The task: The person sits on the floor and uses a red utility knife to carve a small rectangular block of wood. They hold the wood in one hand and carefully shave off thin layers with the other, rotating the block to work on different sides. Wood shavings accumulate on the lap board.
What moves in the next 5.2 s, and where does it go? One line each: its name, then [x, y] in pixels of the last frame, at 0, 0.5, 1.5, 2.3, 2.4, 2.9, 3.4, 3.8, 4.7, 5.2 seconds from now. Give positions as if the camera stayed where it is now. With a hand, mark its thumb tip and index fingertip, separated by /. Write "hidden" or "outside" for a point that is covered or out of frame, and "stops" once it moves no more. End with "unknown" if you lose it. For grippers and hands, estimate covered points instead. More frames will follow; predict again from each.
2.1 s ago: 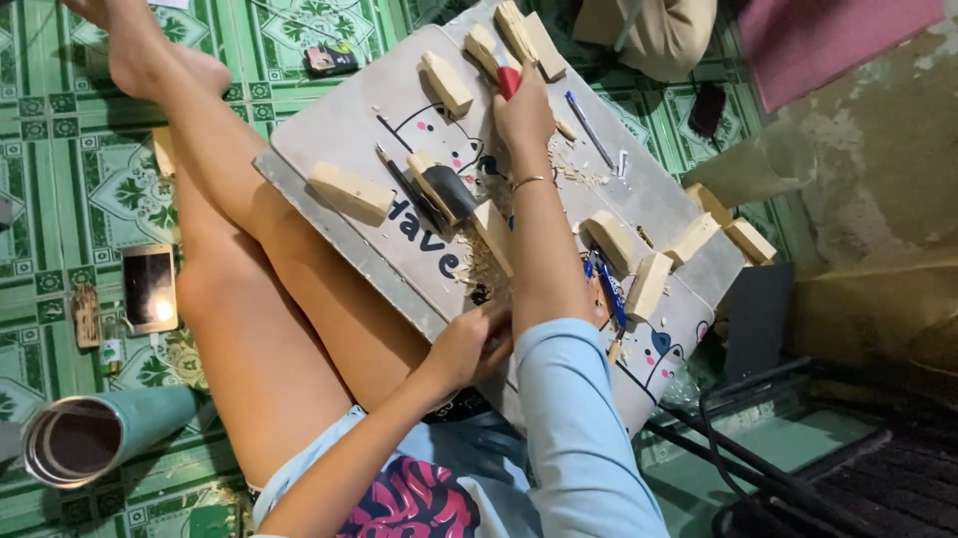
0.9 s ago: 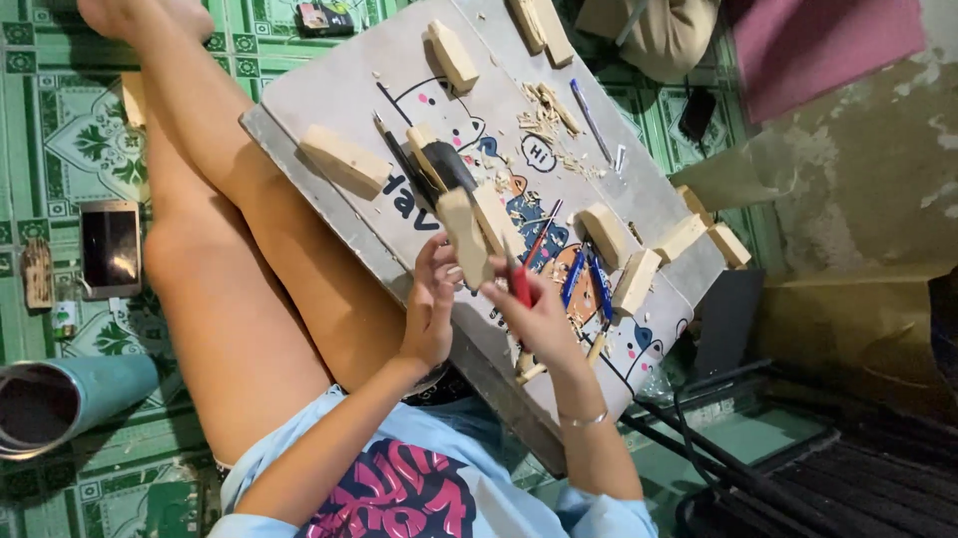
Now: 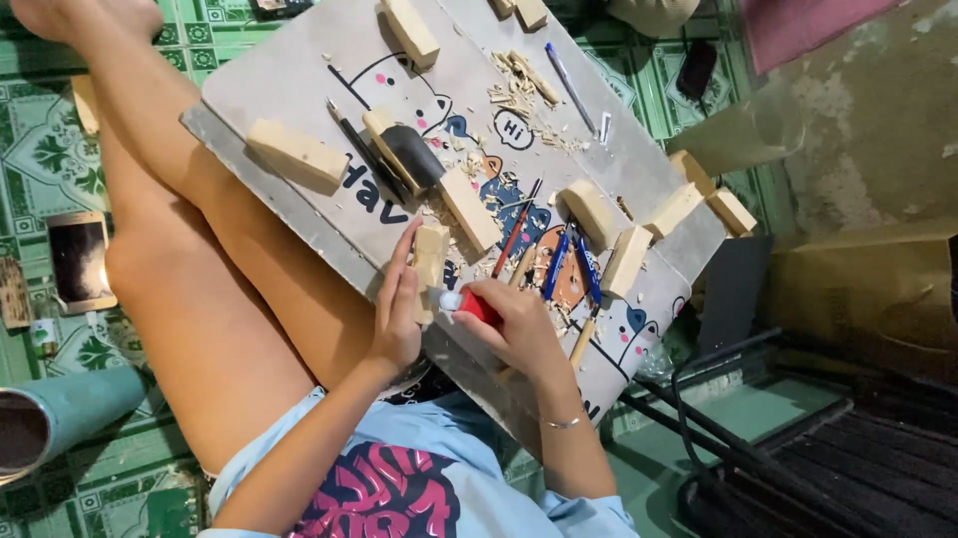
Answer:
left hand: [406, 267]/[415, 217] [406, 267]/[419, 216] [409, 270]/[425, 222] [417, 268]/[435, 224] [416, 268]/[434, 225] [414, 266]/[427, 223] [410, 264]/[425, 222] [407, 262]/[423, 219] [409, 266]/[422, 223] [415, 269]/[431, 225]

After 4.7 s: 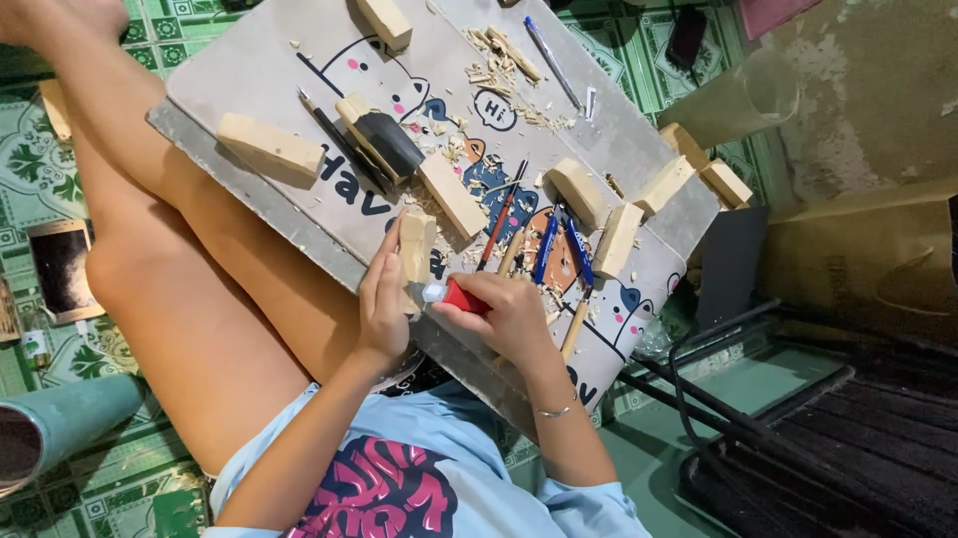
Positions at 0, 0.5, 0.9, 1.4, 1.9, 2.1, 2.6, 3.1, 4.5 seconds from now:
red utility knife: [454, 296] [464, 293] [467, 276] [459, 282] [476, 265] [518, 269] [465, 293] [437, 327] [420, 343]
carved wooden block: [415, 260] [422, 265] [427, 268] [419, 283] [416, 326] [396, 314] [388, 320] [371, 318] [363, 316]
left hand: [390, 258]/[401, 212] [396, 260]/[410, 214] [401, 261]/[420, 219] [394, 274]/[419, 237] [396, 327]/[423, 296] [380, 321]/[389, 281] [379, 329]/[375, 277] [342, 307]/[367, 267] [340, 307]/[348, 250]
right hand: [438, 312]/[450, 282] [448, 307]/[458, 282] [449, 287]/[466, 262] [441, 295]/[462, 265] [463, 269]/[475, 248] [511, 276]/[503, 259] [457, 309]/[460, 279] [425, 344]/[428, 314] [404, 360]/[412, 333]

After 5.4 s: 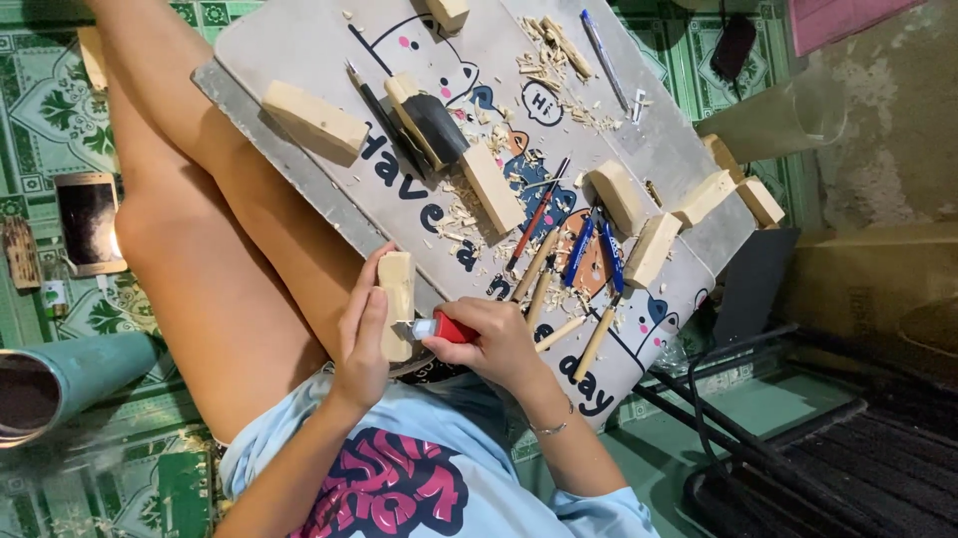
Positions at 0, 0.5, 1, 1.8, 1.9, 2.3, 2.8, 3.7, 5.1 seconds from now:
red utility knife: [443, 329] [458, 322] [448, 328] [448, 327] [446, 326] [437, 323] [438, 326] [450, 315] [511, 285]
left hand: [377, 290]/[389, 243] [375, 299]/[384, 244] [378, 293]/[388, 240] [372, 286]/[395, 236] [373, 285]/[396, 234] [363, 280]/[383, 228] [362, 289]/[378, 239] [385, 298]/[412, 250] [364, 304]/[387, 252]
right hand: [423, 341]/[436, 317] [438, 337]/[444, 315] [427, 342]/[442, 318] [432, 344]/[445, 309] [433, 345]/[445, 308] [428, 340]/[432, 304] [429, 341]/[429, 308] [437, 330]/[444, 296] [490, 294]/[500, 264]

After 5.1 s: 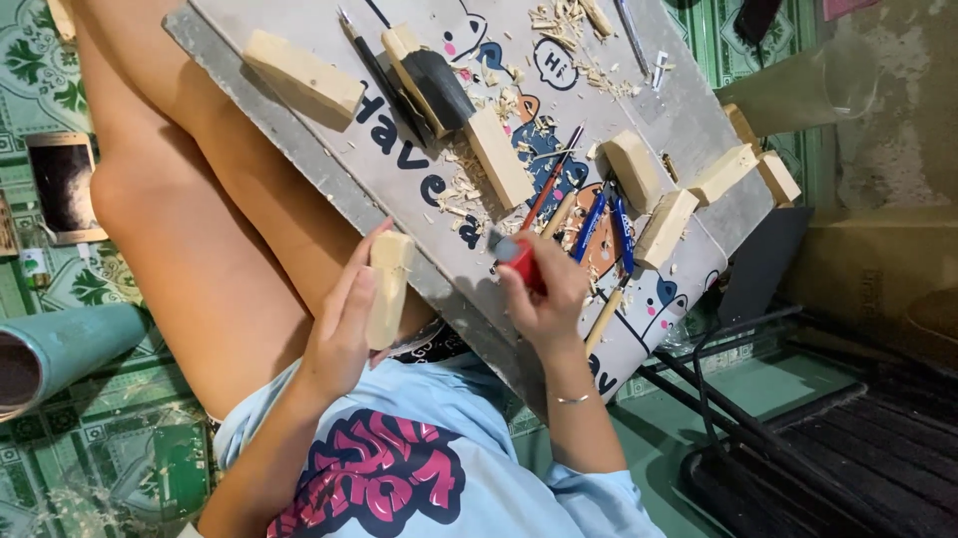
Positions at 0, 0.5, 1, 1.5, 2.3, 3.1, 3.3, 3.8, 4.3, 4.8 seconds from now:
red utility knife: [515, 259] [488, 269] [473, 281] [479, 269] [451, 326] [572, 98] outside outside outside [592, 8]
carved wooden block: [386, 288] [391, 277] [405, 284] [402, 279] [446, 280] [509, 29] outside outside stops
left hand: [361, 272]/[387, 219] [392, 288]/[394, 236] [411, 302]/[407, 241] [410, 300]/[400, 236] [425, 291]/[434, 253] [374, 278]/[424, 280] [365, 283]/[423, 282] [367, 269]/[421, 272] [382, 268]/[428, 272] [378, 295]/[404, 312]
right hand: [492, 267]/[504, 237] [474, 284]/[482, 253] [457, 294]/[463, 262] [460, 284]/[472, 252] [416, 347]/[447, 241] [512, 113]/[615, 51] [472, 9]/outside outside outside outside

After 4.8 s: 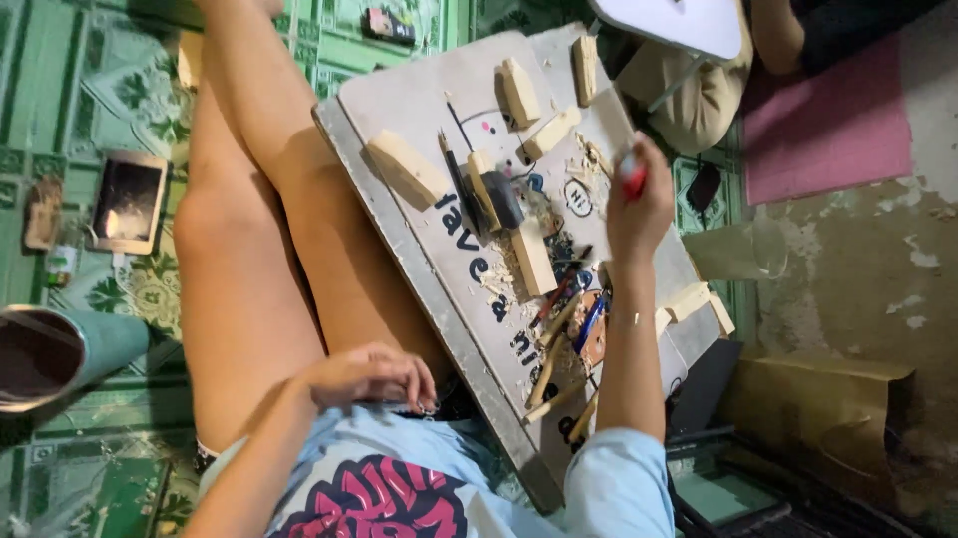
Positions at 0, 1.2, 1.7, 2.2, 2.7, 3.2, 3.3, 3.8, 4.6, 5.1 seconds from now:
red utility knife: [632, 178] [551, 371] [575, 390] [528, 367] [534, 358] [550, 347] [546, 351] [478, 408] [464, 403] [461, 405]
rectangular wooden block: [623, 155] [500, 350] [474, 335] [476, 322] [474, 332] [467, 330] [465, 332] [439, 341] stops
left hand: [408, 356]/[425, 376] [491, 377]/[481, 333] [475, 334]/[479, 306] [471, 333]/[468, 298] [479, 347]/[462, 310] [464, 344]/[470, 315] [456, 340]/[468, 301] [420, 325]/[441, 276] [416, 315]/[442, 262] [415, 314]/[445, 262]
right hand: [625, 165]/[634, 144] [529, 342]/[537, 327] [539, 358]/[552, 344] [495, 363]/[510, 340] [499, 356]/[519, 328] [541, 353]/[553, 325] [531, 356]/[544, 326] [464, 424]/[469, 360] [448, 419]/[461, 378] [447, 420]/[456, 386]

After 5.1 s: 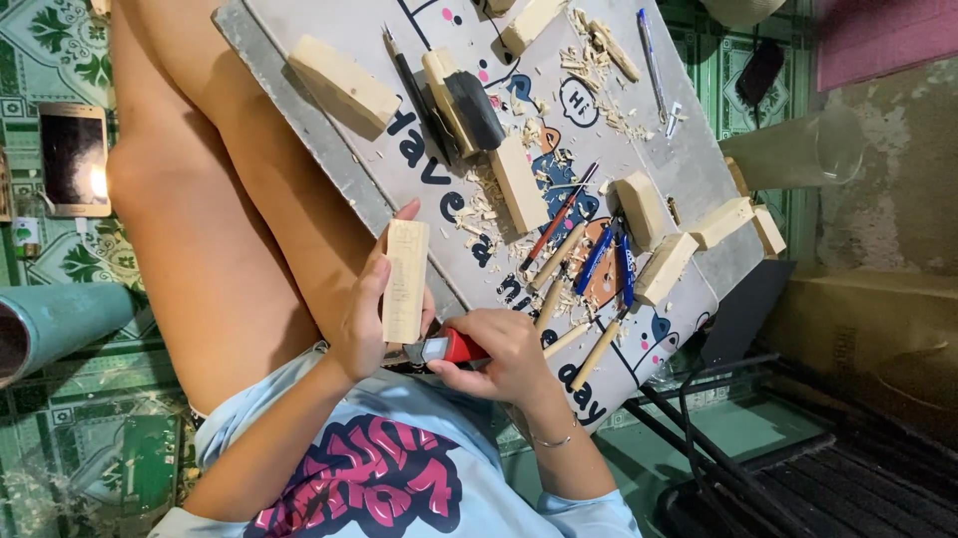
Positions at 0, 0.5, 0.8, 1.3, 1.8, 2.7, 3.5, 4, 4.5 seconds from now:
red utility knife: [451, 348] [447, 351] [447, 350] [441, 357] [437, 361] [438, 351] [443, 349] [445, 343] [494, 307]
rectangular wooden block: [404, 281] [402, 283] [390, 282] [405, 288] [407, 293] [401, 295] [409, 303] [412, 303] [471, 265]
left hand: [375, 253]/[413, 189] [375, 258]/[418, 203] [359, 264]/[393, 197] [376, 264]/[421, 213] [390, 268]/[431, 217] [381, 274]/[425, 222] [390, 281]/[437, 233] [396, 276]/[441, 233] [480, 430]/[467, 427]
right hand: [433, 365]/[445, 329] [427, 365]/[445, 332] [426, 366]/[444, 331] [422, 371]/[438, 334] [416, 375]/[432, 337] [418, 367]/[435, 332] [421, 363]/[441, 331] [428, 356]/[448, 322] [473, 311]/[499, 290]

